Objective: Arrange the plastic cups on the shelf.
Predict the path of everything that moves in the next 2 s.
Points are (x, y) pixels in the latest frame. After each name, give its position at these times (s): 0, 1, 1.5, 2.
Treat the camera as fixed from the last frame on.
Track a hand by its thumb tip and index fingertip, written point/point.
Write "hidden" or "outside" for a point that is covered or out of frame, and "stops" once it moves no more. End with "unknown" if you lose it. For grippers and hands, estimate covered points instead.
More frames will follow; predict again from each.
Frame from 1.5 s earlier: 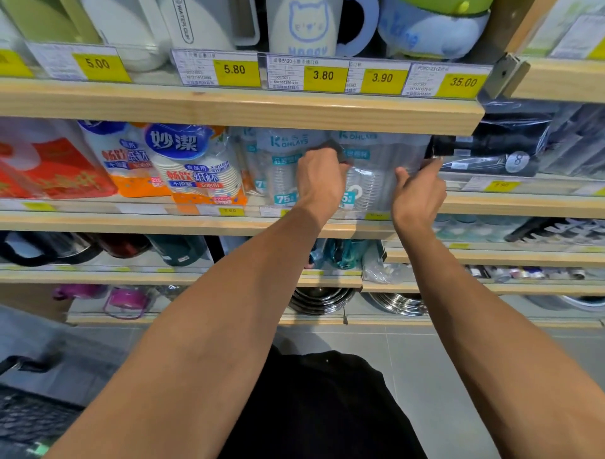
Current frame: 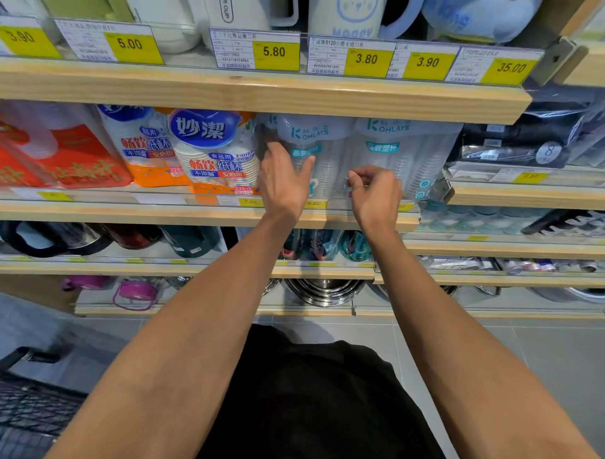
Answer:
left hand: (311, 154)/(283, 150) (276, 170)/(254, 148) (280, 168)/(285, 164) (286, 176)/(290, 180)
right hand: (350, 171)/(349, 173) (343, 178)/(345, 180) (354, 182)/(387, 175) (343, 180)/(354, 191)

